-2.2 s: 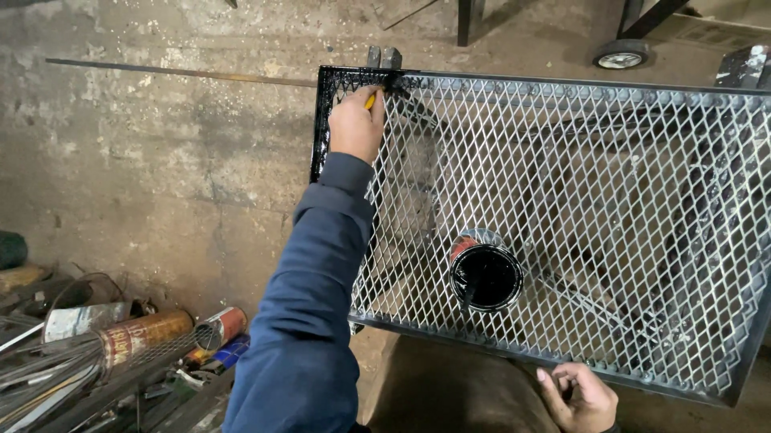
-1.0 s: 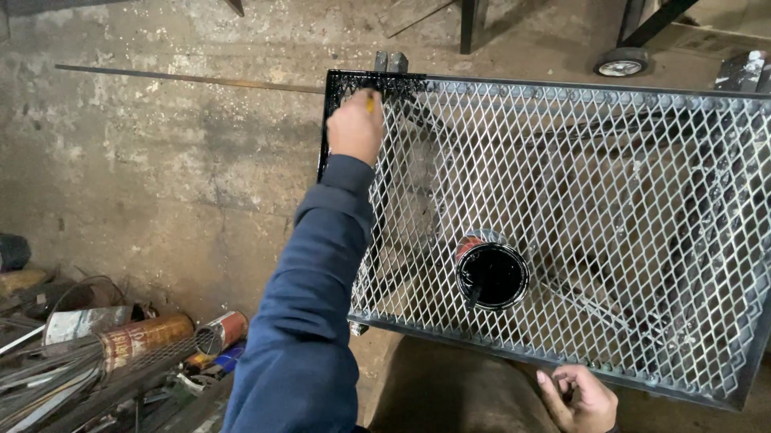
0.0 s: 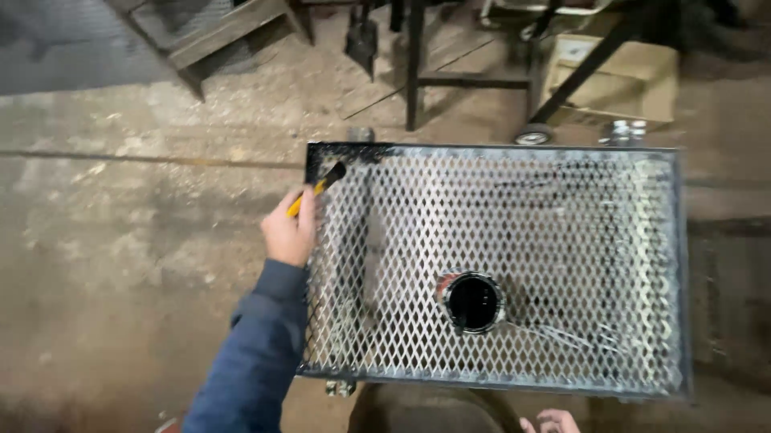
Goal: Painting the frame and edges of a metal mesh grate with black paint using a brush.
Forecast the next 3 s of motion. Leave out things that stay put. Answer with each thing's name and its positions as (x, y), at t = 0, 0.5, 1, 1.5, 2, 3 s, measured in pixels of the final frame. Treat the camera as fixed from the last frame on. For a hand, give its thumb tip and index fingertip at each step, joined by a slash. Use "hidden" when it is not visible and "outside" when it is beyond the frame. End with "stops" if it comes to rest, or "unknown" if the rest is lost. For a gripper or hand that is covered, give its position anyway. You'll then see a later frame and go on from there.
yellow-handled paintbrush: (316, 190) (311, 243) (322, 282) (392, 298) (458, 301) (440, 275)
left hand: (308, 193)/(311, 190) (293, 260)/(299, 247) (293, 303)/(306, 281) (366, 310)/(368, 293) (455, 308)/(453, 293) (444, 278)/(435, 266)
right hand: (527, 408)/(546, 408) outside outside outside (569, 432)/outside outside

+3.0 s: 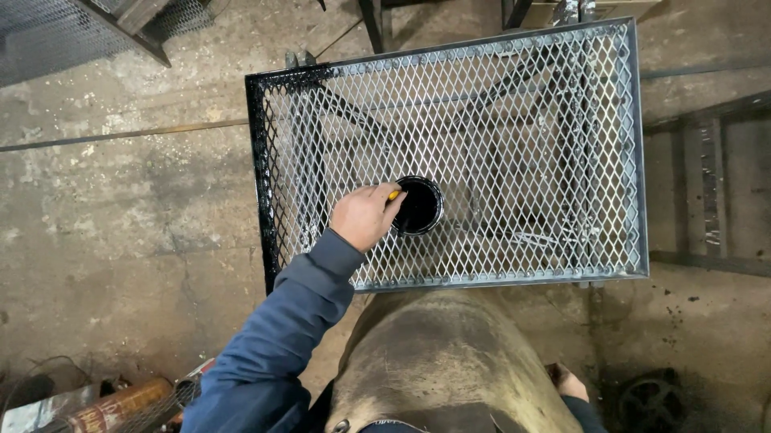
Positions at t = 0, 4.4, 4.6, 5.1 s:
yellow-handled paintbrush: (399, 195) (315, 96) (323, 88) (328, 91)
left hand: (402, 197)/(393, 187) (320, 95)/(319, 91) (320, 93)/(319, 88) (324, 91)/(322, 85)

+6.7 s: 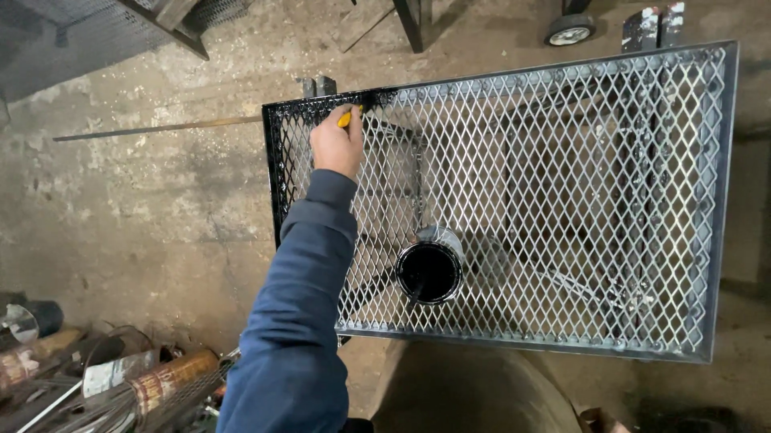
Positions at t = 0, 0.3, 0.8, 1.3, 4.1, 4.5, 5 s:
yellow-handled paintbrush: (353, 112) (379, 113) (384, 105) (383, 122) (301, 143) (419, 293) (443, 257)
left hand: (357, 110)/(353, 108) (382, 112)/(378, 106) (389, 103)/(384, 100) (391, 137)/(387, 121) (290, 147)/(295, 135) (416, 298)/(412, 283) (450, 260)/(446, 246)

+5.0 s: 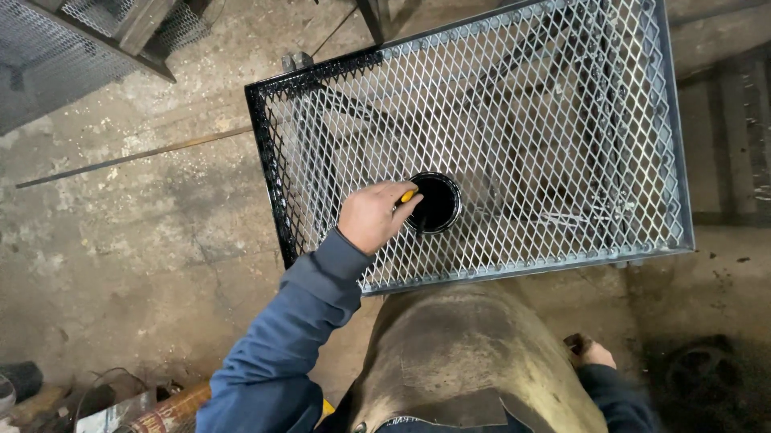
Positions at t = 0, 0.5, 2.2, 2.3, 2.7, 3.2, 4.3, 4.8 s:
yellow-handled paintbrush: (411, 196) (412, 190) (359, 54) (361, 54) (377, 49) (389, 45) (361, 58) (379, 67)
left hand: (417, 197)/(412, 186) (418, 191)/(413, 180) (361, 51)/(357, 52) (363, 50)/(359, 51) (380, 46)/(375, 46) (394, 40)/(388, 41) (356, 55)/(350, 57) (382, 70)/(376, 61)

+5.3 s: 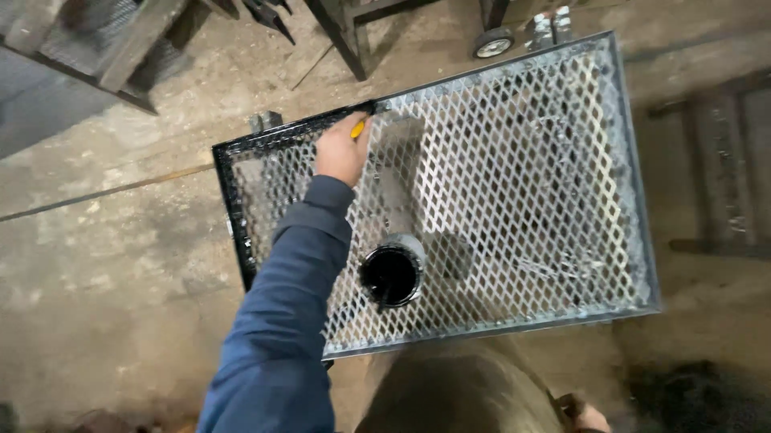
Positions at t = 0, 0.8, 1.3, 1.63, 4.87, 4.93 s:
yellow-handled paintbrush: (364, 121) (286, 131) (334, 149) (345, 143) (295, 149) (283, 150)
left hand: (371, 123)/(365, 116) (287, 152)/(281, 144) (319, 156)/(325, 155) (335, 146)/(339, 137) (289, 145)/(294, 144) (284, 145)/(281, 146)

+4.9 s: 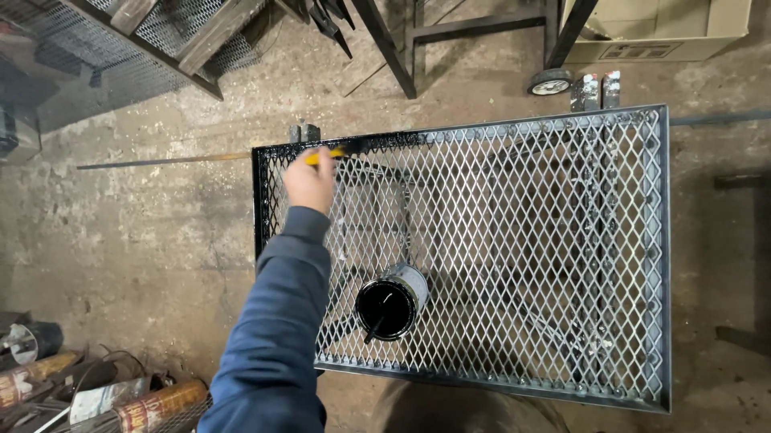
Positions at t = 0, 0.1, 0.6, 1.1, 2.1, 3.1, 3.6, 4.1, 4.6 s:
yellow-handled paintbrush: (334, 153) (322, 151) (318, 163) (348, 322) (395, 286) (390, 170) (425, 140) (440, 138) (427, 140)
left hand: (329, 149)/(334, 147) (324, 147)/(321, 147) (319, 161)/(316, 160) (339, 321)/(334, 310) (400, 289)/(395, 277) (384, 175)/(386, 165) (429, 144)/(425, 138) (449, 140)/(443, 135) (433, 143)/(425, 139)

